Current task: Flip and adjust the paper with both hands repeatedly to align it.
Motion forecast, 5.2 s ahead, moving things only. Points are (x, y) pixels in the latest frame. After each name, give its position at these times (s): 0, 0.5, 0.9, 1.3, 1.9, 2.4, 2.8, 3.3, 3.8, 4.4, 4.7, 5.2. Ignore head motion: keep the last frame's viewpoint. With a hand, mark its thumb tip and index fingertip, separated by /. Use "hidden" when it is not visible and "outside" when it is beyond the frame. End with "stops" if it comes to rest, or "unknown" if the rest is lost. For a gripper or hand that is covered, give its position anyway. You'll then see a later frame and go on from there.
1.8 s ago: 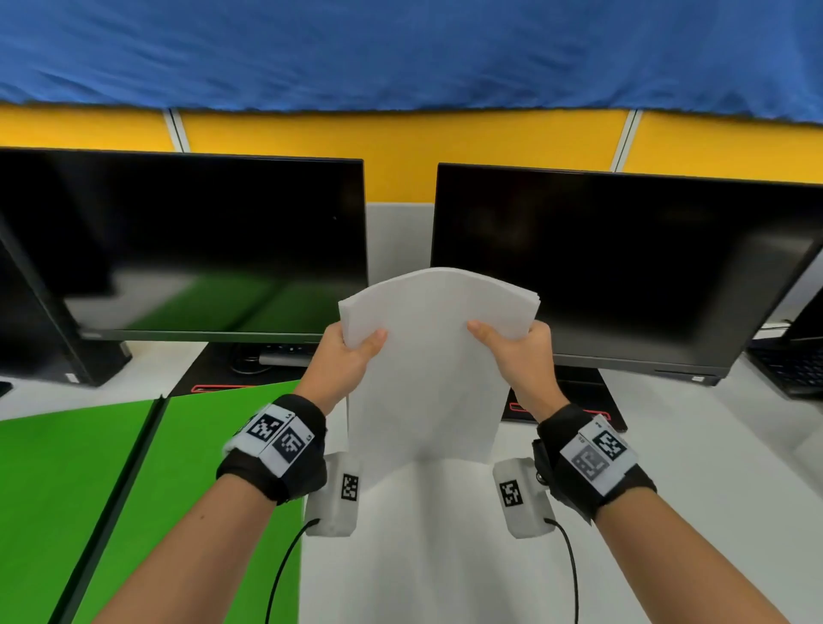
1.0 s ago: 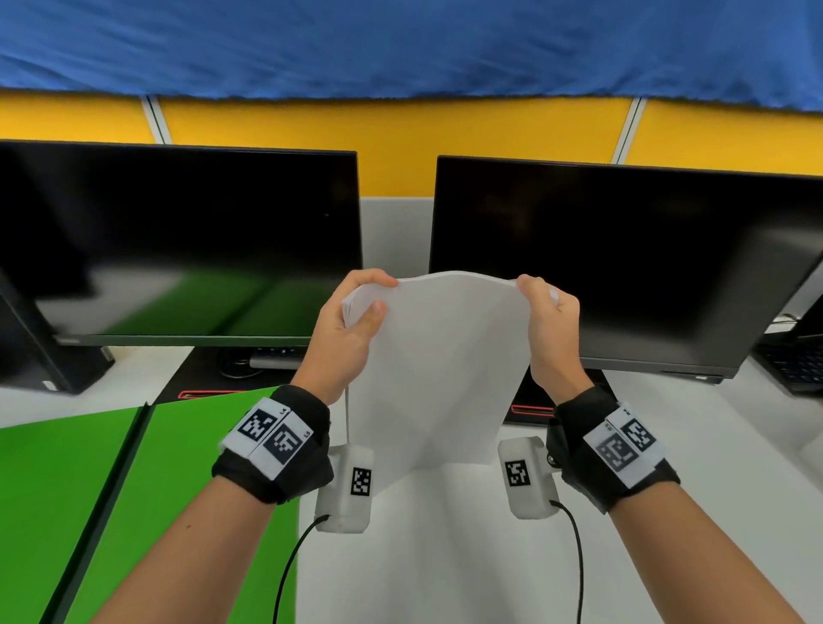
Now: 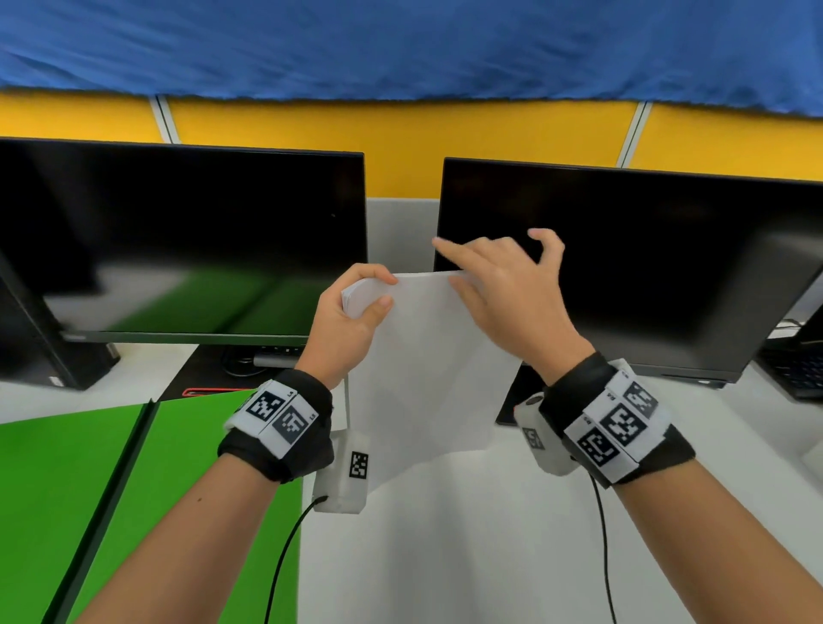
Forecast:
stack of white paper: (424, 368) (423, 366) (427, 355) (427, 359) (427, 405) (432, 328) (430, 358) (398, 330) (378, 297) (448, 371) (441, 362) (445, 408)
left hand: (389, 296)/(395, 286) (385, 294)/(393, 288) (376, 288)/(382, 263) (386, 336)/(377, 327) (391, 401)/(381, 377) (387, 352)/(382, 345) (384, 391)/(374, 382) (366, 375)/(355, 359) (384, 359)/(381, 352) (342, 403)/(340, 375) (362, 405)/(350, 387) (368, 420)/(357, 407)
right hand: (462, 272)/(444, 240) (517, 303)/(495, 285) (516, 288)/(489, 266) (477, 322)/(480, 307) (458, 398)/(465, 370) (458, 357)/(471, 345) (455, 395)/(463, 378) (462, 405)/(463, 395) (477, 369)/(474, 347) (543, 375)/(548, 362) (536, 378)/(538, 358) (522, 405)/(527, 388)

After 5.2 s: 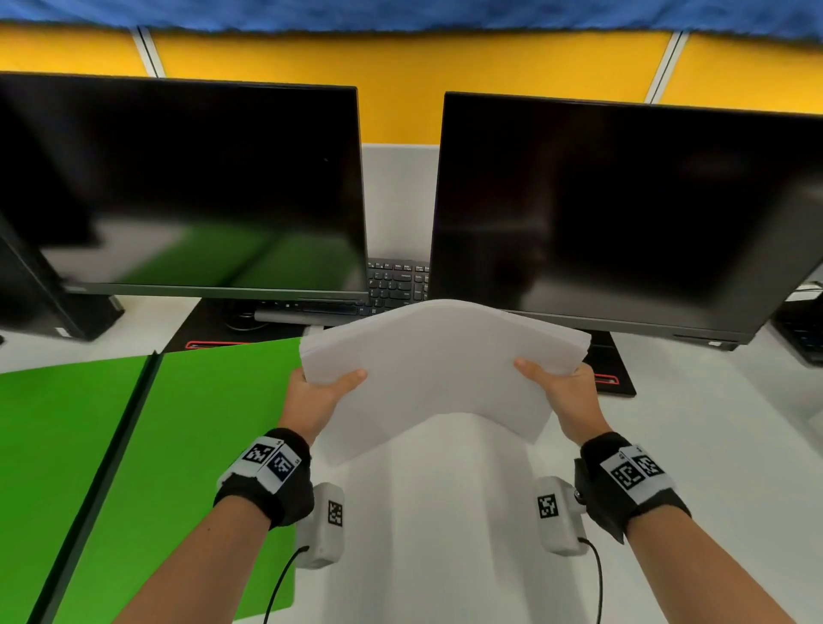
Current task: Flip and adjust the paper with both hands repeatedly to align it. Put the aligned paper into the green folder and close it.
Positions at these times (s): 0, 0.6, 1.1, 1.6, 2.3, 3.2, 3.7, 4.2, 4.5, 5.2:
stack of white paper: (441, 363) (442, 371) (411, 379) (363, 380) (271, 342) (172, 445) (188, 465) (188, 480) (223, 501) (230, 508)
left hand: (363, 374)/(352, 360) (363, 389)/(352, 368) (327, 382)/(326, 361) (258, 411)/(259, 399) (254, 384)/(282, 389) (135, 431)/(150, 413) (127, 464)/(121, 423) (124, 512)/(126, 440) (151, 542)/(161, 455) (152, 565)/(180, 473)
right hand: (520, 362)/(526, 345) (517, 388)/(527, 364) (499, 385)/(504, 362) (453, 393)/(459, 374) (371, 388)/(376, 373) (256, 445)/(266, 443) (271, 458)/(289, 459) (276, 475)/(298, 474) (310, 502)/(333, 494) (319, 511)/(338, 507)

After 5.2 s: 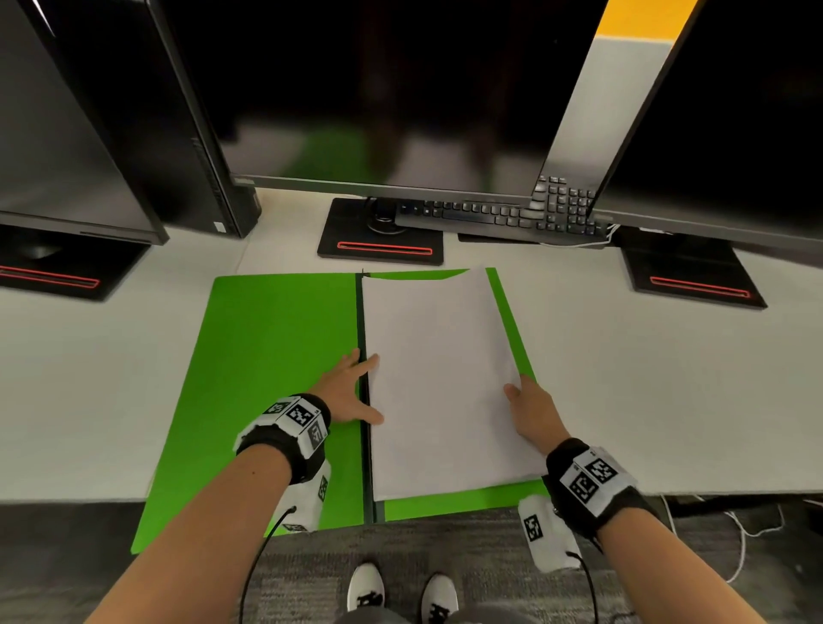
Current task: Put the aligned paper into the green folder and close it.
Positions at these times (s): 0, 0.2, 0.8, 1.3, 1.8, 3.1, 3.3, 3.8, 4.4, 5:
stack of white paper: (441, 380) (439, 379) (438, 379) (446, 383) (449, 394) (464, 373) stops
green folder with black spine: (364, 389) (364, 389) (364, 389) (364, 389) (364, 389) (364, 389) (364, 389) (352, 389) (349, 397) (439, 380)
left hand: (381, 420)/(377, 353) (379, 417)/(375, 351) (378, 412)/(375, 351) (381, 375)/(375, 348) (376, 377)/(387, 301) (287, 420)/(275, 374) (246, 429)/(218, 373) (193, 372)/(195, 333) (306, 302)/(293, 235) (446, 300)/(421, 268)
right hand: (511, 386)/(515, 387) (513, 387)/(515, 386) (505, 382)/(516, 387) (486, 375)/(474, 328) (489, 382)/(461, 326) (402, 432)/(384, 384) (375, 433)/(380, 380) (372, 444)/(366, 365) (369, 442)/(370, 367) (511, 256)/(475, 260)

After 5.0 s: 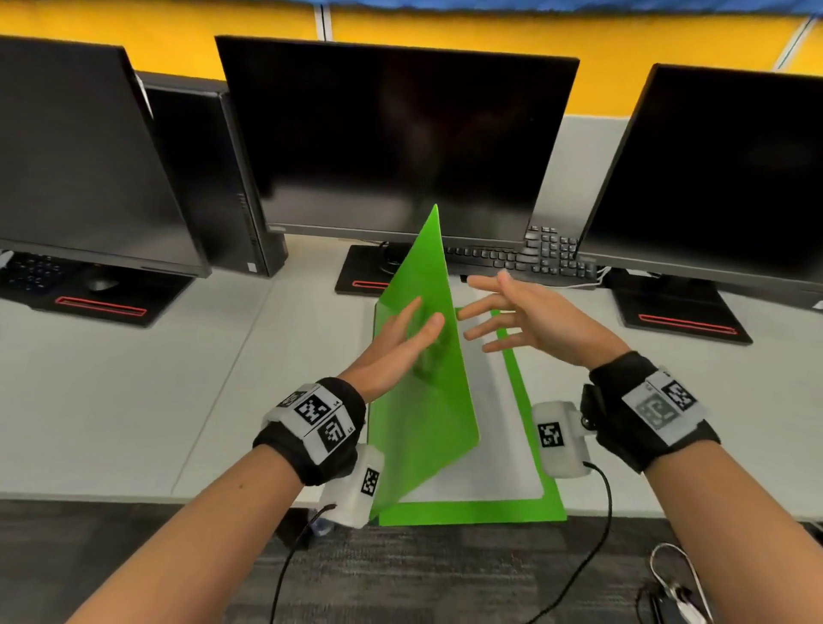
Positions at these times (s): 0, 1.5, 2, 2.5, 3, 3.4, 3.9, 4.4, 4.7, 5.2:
green folder with black spine: (437, 392) (453, 404) (456, 404) (463, 408) (462, 409) (474, 399) (520, 367) (568, 373) stops
left hand: (440, 314)/(421, 292) (424, 428)/(381, 384) (409, 419)/(375, 386) (422, 423)/(378, 414) (423, 435)/(379, 397) (434, 417)/(397, 378) (489, 384)/(445, 348) (531, 391)/(482, 369) (524, 400)/(482, 378) (526, 394)/(480, 360)
right hand: (491, 276)/(465, 284) (518, 416)/(527, 391) (512, 417)/(535, 397) unknown

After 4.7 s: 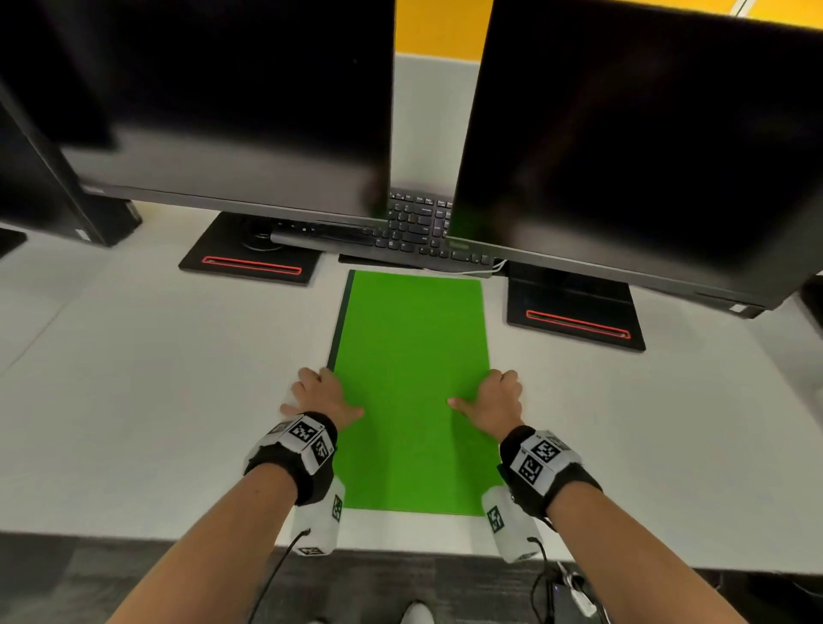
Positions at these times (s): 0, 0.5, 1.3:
left hand: (362, 409)/(323, 380) (361, 403)/(322, 360) (372, 475)/(346, 413)
right hand: (450, 396)/(492, 382) (455, 410)/(490, 382) (455, 455)/(480, 415)

